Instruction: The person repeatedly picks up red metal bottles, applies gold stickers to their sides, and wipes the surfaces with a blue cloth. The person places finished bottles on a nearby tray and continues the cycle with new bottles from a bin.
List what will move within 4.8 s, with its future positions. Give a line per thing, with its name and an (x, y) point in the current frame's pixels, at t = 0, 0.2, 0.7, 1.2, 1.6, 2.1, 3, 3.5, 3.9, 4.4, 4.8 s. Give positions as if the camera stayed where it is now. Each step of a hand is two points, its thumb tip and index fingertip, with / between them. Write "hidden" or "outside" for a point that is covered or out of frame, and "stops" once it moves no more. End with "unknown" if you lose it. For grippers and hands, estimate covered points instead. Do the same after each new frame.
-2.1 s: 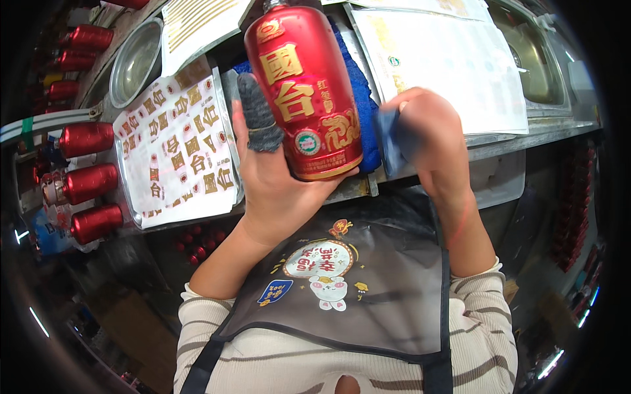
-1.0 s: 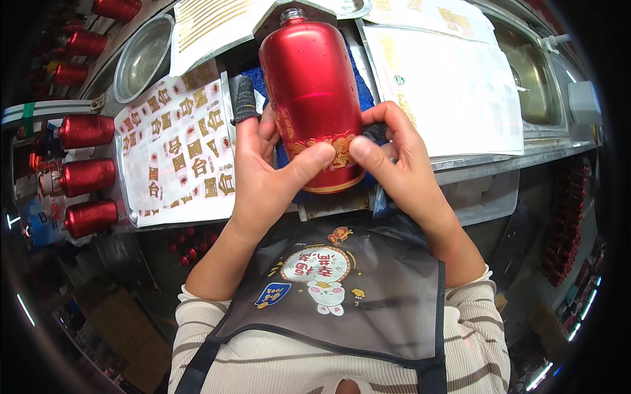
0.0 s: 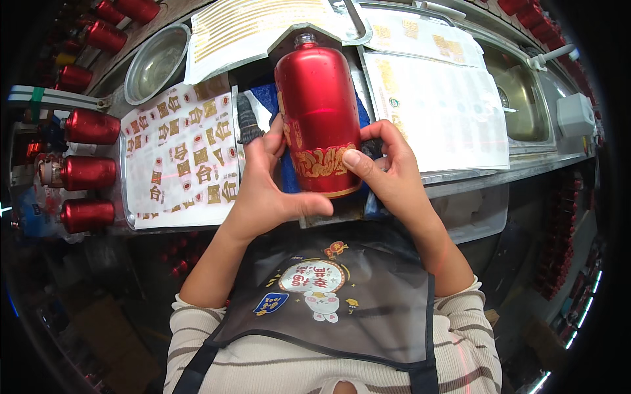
small blue wiping pad: (374, 202) (390, 175) (364, 164) (387, 159) (357, 198) (347, 194) (359, 163) (359, 161) (378, 154) (369, 177) (377, 172)
left hand: (331, 195)/(292, 117) (334, 197)/(303, 121) (341, 190)/(292, 120) (332, 185)/(302, 125) (329, 185)/(333, 150) (324, 186)/(307, 137) (337, 183)/(310, 114) (332, 179)/(319, 121) (324, 190)/(284, 125) (323, 186)/(309, 137) (328, 186)/(303, 133)
right hand: (346, 153)/(356, 141) (388, 127)/(376, 132) (361, 151)/(373, 133) (378, 142)/(387, 127) (354, 201)/(352, 196) (359, 200)/(344, 195) (358, 177)/(341, 156) (357, 164)/(358, 145) (379, 145)/(378, 135) (355, 188)/(366, 148) (362, 185)/(374, 147)

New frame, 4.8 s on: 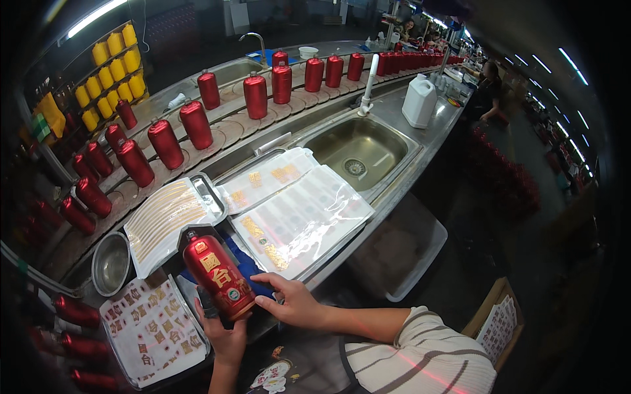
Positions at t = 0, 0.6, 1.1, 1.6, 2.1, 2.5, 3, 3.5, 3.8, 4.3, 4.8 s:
red bottle with gold decals: (218, 275) (218, 275) (218, 277) (216, 273) (216, 275) (223, 277) (203, 320) outside outside outside hidden
small blue wiping pad: (263, 290) (264, 296) (266, 318) (268, 300) hidden hidden hidden hidden hidden hidden hidden
left hand: (248, 315)/(213, 290) (248, 329)/(235, 310) (250, 337)/(226, 316) (255, 319)/(248, 310) (151, 247)/(156, 251) (180, 250)/(187, 250) (145, 294)/(145, 289) outside outside outside outside
right hand: (257, 301)/(254, 277) (257, 310)/(251, 288) (268, 327)/(256, 308) (269, 302)/(263, 288) (244, 321)/(235, 261) (244, 308)/(238, 257) (249, 343)/(208, 293) (175, 346)/(137, 323) (209, 278)/(186, 247) (225, 281)/(204, 250) (255, 308)/(236, 282)

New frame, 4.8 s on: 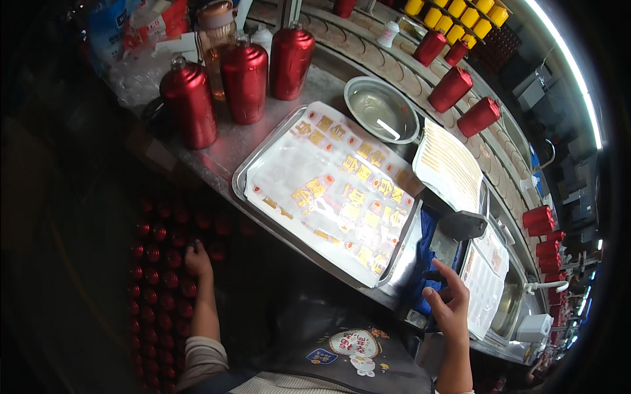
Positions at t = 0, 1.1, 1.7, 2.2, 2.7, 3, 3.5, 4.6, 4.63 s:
plain red bottle: (292, 62) (372, 98) (452, 268) (456, 253) (458, 253) (467, 250) stops
left hand: (197, 241)/(196, 241) (407, 74)/(373, 41) (487, 258)/(462, 233) (482, 251)/(461, 216) (468, 235)/(449, 210) (410, 128)/(388, 118) (394, 117)/(383, 108) (451, 276)/(459, 254) (443, 280)/(450, 258)
right hand: (425, 293)/(437, 264) (446, 285)/(454, 251) (432, 306)/(473, 272) (437, 286)/(479, 253) (438, 298)/(472, 258) (462, 292)/(474, 261) (471, 284)/(483, 255) (464, 293)/(462, 294) (456, 296)/(455, 296)

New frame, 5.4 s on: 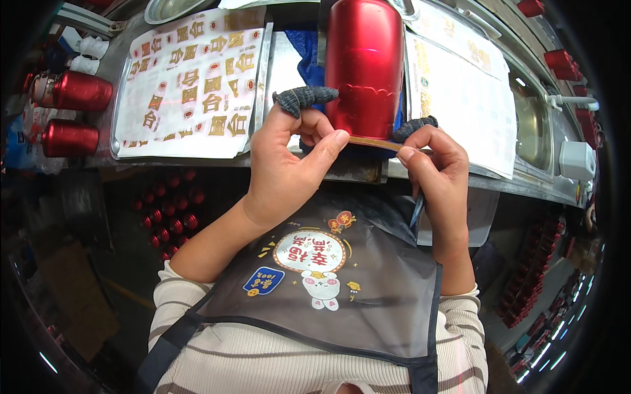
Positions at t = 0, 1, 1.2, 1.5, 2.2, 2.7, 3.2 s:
left hand: (343, 136)/(332, 97) (353, 133)/(331, 80) (353, 132)/(329, 80) (339, 159)/(316, 111) (337, 171)/(329, 149) (332, 161)/(348, 137) (323, 160)/(348, 138)
right hand: (403, 150)/(406, 158) (417, 155)/(418, 161) (418, 154)/(418, 161) (404, 149)/(414, 162) (400, 142)/(413, 156) (402, 140)/(409, 151) (409, 146)/(414, 157)

